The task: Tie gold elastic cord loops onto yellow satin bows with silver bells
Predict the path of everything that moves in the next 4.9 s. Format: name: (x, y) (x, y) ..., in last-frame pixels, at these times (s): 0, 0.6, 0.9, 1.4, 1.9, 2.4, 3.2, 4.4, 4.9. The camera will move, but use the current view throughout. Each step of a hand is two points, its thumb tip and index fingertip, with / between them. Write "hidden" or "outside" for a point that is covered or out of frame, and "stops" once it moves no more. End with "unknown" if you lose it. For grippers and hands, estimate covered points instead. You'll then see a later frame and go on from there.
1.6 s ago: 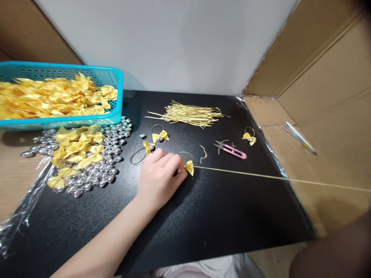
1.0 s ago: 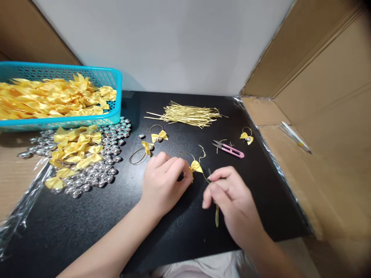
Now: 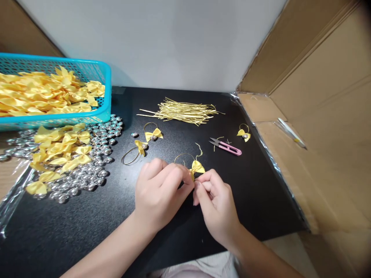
yellow satin bow with silver bell and gold loop: (194, 170) (200, 178) (200, 176) (202, 176) (201, 176) (202, 178) (200, 189) (197, 196) (199, 197)
left hand: (185, 171)/(185, 184) (189, 183)/(189, 197) (192, 178)/(192, 188) (193, 179)/(199, 175) (189, 178)/(196, 179) (188, 177)/(193, 179) (189, 185)/(188, 204) (192, 192)/(190, 205) (193, 197)/(193, 206)
right hand: (196, 183)/(197, 191) (196, 185)/(192, 194) (194, 183)/(189, 191) (196, 183)/(190, 192) (198, 183)/(193, 194) (197, 184)/(193, 196) (197, 194)/(195, 206) (194, 194)/(191, 200) (193, 193)/(193, 203)

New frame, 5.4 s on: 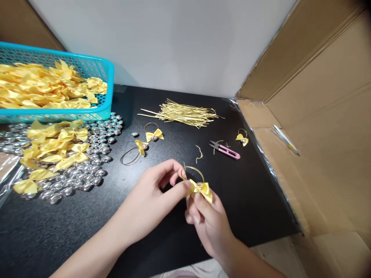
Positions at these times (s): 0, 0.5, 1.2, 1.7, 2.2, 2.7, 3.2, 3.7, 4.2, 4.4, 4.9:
yellow satin bow with silver bell and gold loop: (199, 189) (197, 184) (196, 182) (190, 174) (186, 173) (184, 169) (176, 160) (180, 161) (184, 163) (188, 168) (195, 178)
needle with gold thread: hidden (191, 199) (195, 210) (201, 178) (191, 175) (197, 181) (222, 194) (242, 198) (250, 192) (250, 192) (257, 153)
left hand: (189, 183)/(185, 189) (193, 179)/(188, 188) (196, 179)/(189, 188) (189, 175)/(182, 181) (189, 177)/(187, 182) (182, 171)/(178, 177) (175, 164)/(171, 171) (181, 163)/(177, 166) (183, 166)/(180, 170) (186, 170)/(183, 173) (195, 180)/(195, 179)
right hand: (196, 191)/(193, 200) (195, 187)/(193, 197) (194, 185)/(191, 191) (197, 175)/(193, 171) (194, 173)/(190, 177) (208, 191)/(207, 194) (257, 205)/(269, 207) (264, 190)/(265, 193) (303, 176)/(304, 177) (317, 175)/(317, 175) (291, 129)/(272, 136)

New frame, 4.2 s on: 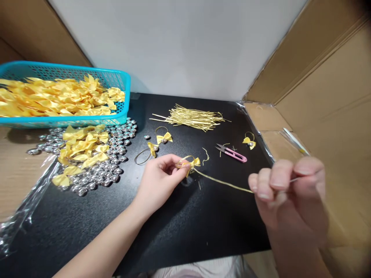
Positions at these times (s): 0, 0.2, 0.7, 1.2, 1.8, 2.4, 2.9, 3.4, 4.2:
yellow satin bow with silver bell and gold loop: (191, 164) (195, 169) (202, 179) (208, 182) (208, 183) (208, 183) (206, 180) stops
needle with gold thread: (253, 192) (252, 191) (259, 156) (254, 153) (264, 151) (253, 178) (248, 192) (207, 187) (206, 189)
left hand: (191, 167)/(187, 171) (194, 170)/(191, 174) (201, 180)/(201, 180) (208, 182)/(205, 183) (205, 184)/(202, 187) (205, 185)/(203, 187) (206, 181)/(202, 182) (208, 181)/(203, 183) (209, 185)/(203, 188)
right hand: (303, 177)/(304, 178) (313, 175)/(313, 176) (291, 133)/(273, 140) (299, 125)/(282, 127) unknown

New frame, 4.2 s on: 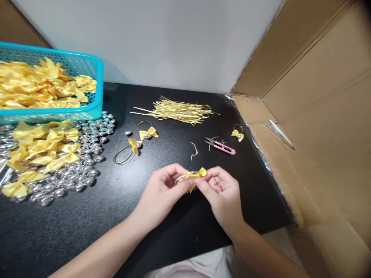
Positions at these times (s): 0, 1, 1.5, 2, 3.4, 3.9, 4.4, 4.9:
yellow satin bow with silver bell and gold loop: (195, 175) (180, 165) (183, 168) (186, 169) (188, 175) (188, 174) stops
needle with gold thread: (194, 185) hidden hidden hidden (191, 181) (197, 182) (209, 184) (209, 182)
left hand: (197, 181)/(190, 185) (178, 170)/(173, 172) (183, 171)/(177, 174) (185, 171)/(177, 175) (186, 181)/(182, 182) (185, 176)/(182, 180) (186, 177)/(182, 179) (185, 179)/(184, 181)

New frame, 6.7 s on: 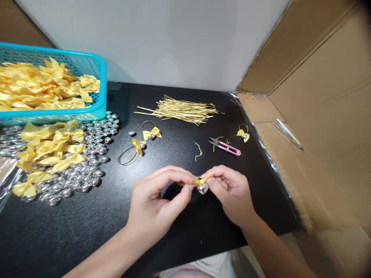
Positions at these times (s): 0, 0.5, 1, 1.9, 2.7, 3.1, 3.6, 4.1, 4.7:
yellow satin bow with silver bell and gold loop: (201, 184) (198, 182) (196, 174) (191, 183) (198, 176) (200, 179) (202, 181) (201, 181) (197, 176)
needle with gold thread: hidden hidden hidden hidden (213, 196) (213, 197) (211, 189) (216, 196) (219, 197)
left hand: (189, 186)/(196, 188) (198, 184)/(193, 180) (195, 177)/(188, 165) (186, 181)/(200, 180) (200, 180)/(201, 177) (200, 181)/(201, 177) (199, 176)/(197, 181) (204, 179)/(195, 180) (204, 185)/(197, 178)
right hand: (205, 178)/(200, 182) (202, 172)/(206, 188) (196, 180)/(196, 181) (193, 190)/(196, 175) (204, 174)/(203, 180) (204, 174)/(202, 181) (203, 189)/(206, 184) (212, 170)/(209, 177) (229, 174)/(222, 178)

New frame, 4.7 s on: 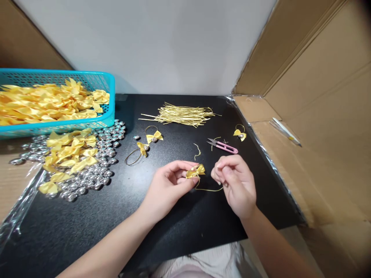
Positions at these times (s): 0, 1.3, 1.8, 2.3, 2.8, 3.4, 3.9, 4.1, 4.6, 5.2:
yellow satin bow with silver bell and gold loop: (195, 171) (191, 167) (196, 169) (190, 164) (196, 168) (196, 168) (170, 150) (173, 152) (193, 172) (188, 169)
needle with gold thread: (214, 188) (194, 175) (196, 176) (198, 169) (195, 173) (196, 175) (189, 179) (190, 180) (196, 183) (196, 183)
left hand: (201, 179)/(195, 174) (192, 169)/(189, 166) (196, 172)/(192, 172) (191, 168)/(185, 169) (197, 171)/(191, 173) (199, 169)/(194, 174) (170, 149)/(168, 154) (174, 152)/(172, 158) (193, 171)/(193, 176) (193, 167)/(190, 167)
right hand: (223, 168)/(217, 171) (196, 176)/(191, 192) (193, 172)/(197, 188) (196, 173)/(186, 191) (193, 171)/(184, 192) (191, 172)/(184, 193) (200, 186)/(203, 194) (202, 190)/(205, 199) (197, 162)/(194, 159) (191, 160)/(192, 160)

